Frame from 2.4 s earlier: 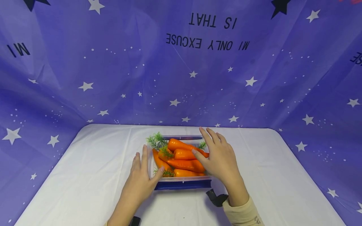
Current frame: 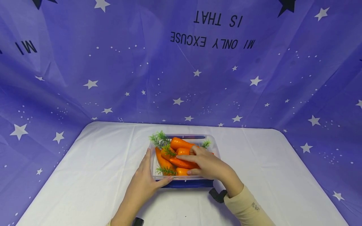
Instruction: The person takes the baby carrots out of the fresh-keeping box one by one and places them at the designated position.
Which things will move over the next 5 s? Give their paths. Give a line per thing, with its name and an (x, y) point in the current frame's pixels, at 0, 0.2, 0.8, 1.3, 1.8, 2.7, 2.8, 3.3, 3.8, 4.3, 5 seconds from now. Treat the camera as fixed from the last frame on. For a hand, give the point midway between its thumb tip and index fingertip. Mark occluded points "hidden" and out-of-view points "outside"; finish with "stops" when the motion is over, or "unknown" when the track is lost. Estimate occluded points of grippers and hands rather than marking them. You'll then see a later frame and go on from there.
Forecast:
orange toy carrot with green leaves: (187, 163) (187, 163) (186, 163) (186, 163) (188, 164) (190, 165) (190, 165) (191, 160) (194, 153) (202, 146) (221, 138)
right hand: (181, 167) (180, 167) (176, 167) (178, 166) (181, 167) (183, 166) (182, 166) (182, 162) (184, 152) (190, 142) (212, 132)

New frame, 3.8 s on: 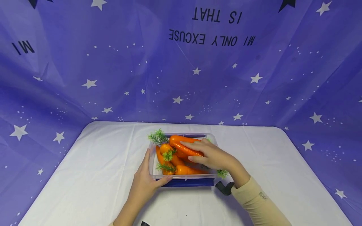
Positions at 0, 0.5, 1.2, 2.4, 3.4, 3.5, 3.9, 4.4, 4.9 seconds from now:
orange toy carrot with green leaves: (193, 153) (202, 144) hidden (221, 144) (222, 149) (221, 149) (221, 149) (220, 153) (220, 153)
right hand: (184, 151) (190, 141) (212, 130) (217, 139) (215, 143) (215, 143) (216, 143) (222, 136) (203, 132)

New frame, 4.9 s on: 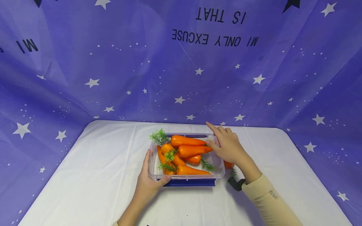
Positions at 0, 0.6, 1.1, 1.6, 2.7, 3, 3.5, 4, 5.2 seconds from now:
orange toy carrot with green leaves: (193, 151) (193, 151) (190, 152) (190, 155) (194, 146) (197, 144) (206, 138) (224, 135) (234, 145)
right hand: (205, 132) (188, 150) (185, 154) (184, 156) (186, 144) (190, 141) (200, 134) (217, 129) (230, 140)

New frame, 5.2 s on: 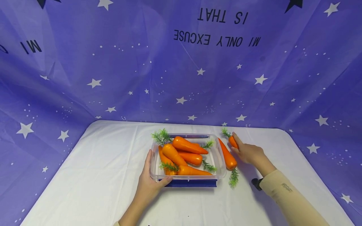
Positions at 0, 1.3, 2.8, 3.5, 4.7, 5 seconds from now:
right hand: (231, 141) (231, 144) (233, 146) (235, 143) (197, 129) (188, 135)

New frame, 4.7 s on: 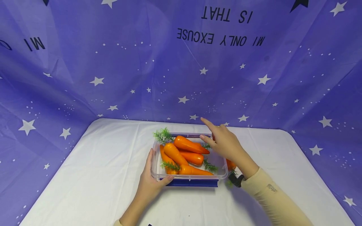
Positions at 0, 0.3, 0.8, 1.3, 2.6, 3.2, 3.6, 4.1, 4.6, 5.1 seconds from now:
orange toy carrot with green leaves: (189, 146) (189, 146) (189, 146) (186, 144) (186, 145) (194, 145) (204, 141) (234, 134) (258, 143) (258, 150)
right hand: (199, 129) (189, 134) (185, 142) (182, 145) (180, 145) (188, 143) (198, 140) (229, 131) (253, 138) (254, 147)

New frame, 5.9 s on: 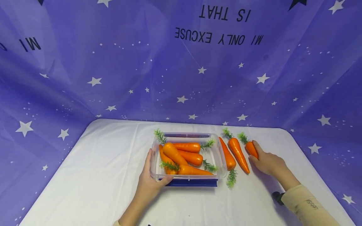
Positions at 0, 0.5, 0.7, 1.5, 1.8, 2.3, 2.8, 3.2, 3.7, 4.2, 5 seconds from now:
orange toy carrot with green leaves: (254, 153) (256, 158) (256, 158) (256, 161) stops
right hand: (252, 150) (255, 153) (256, 153) (253, 142) (236, 134) (200, 138) (185, 155) (183, 163) (182, 167) (183, 169) (182, 167)

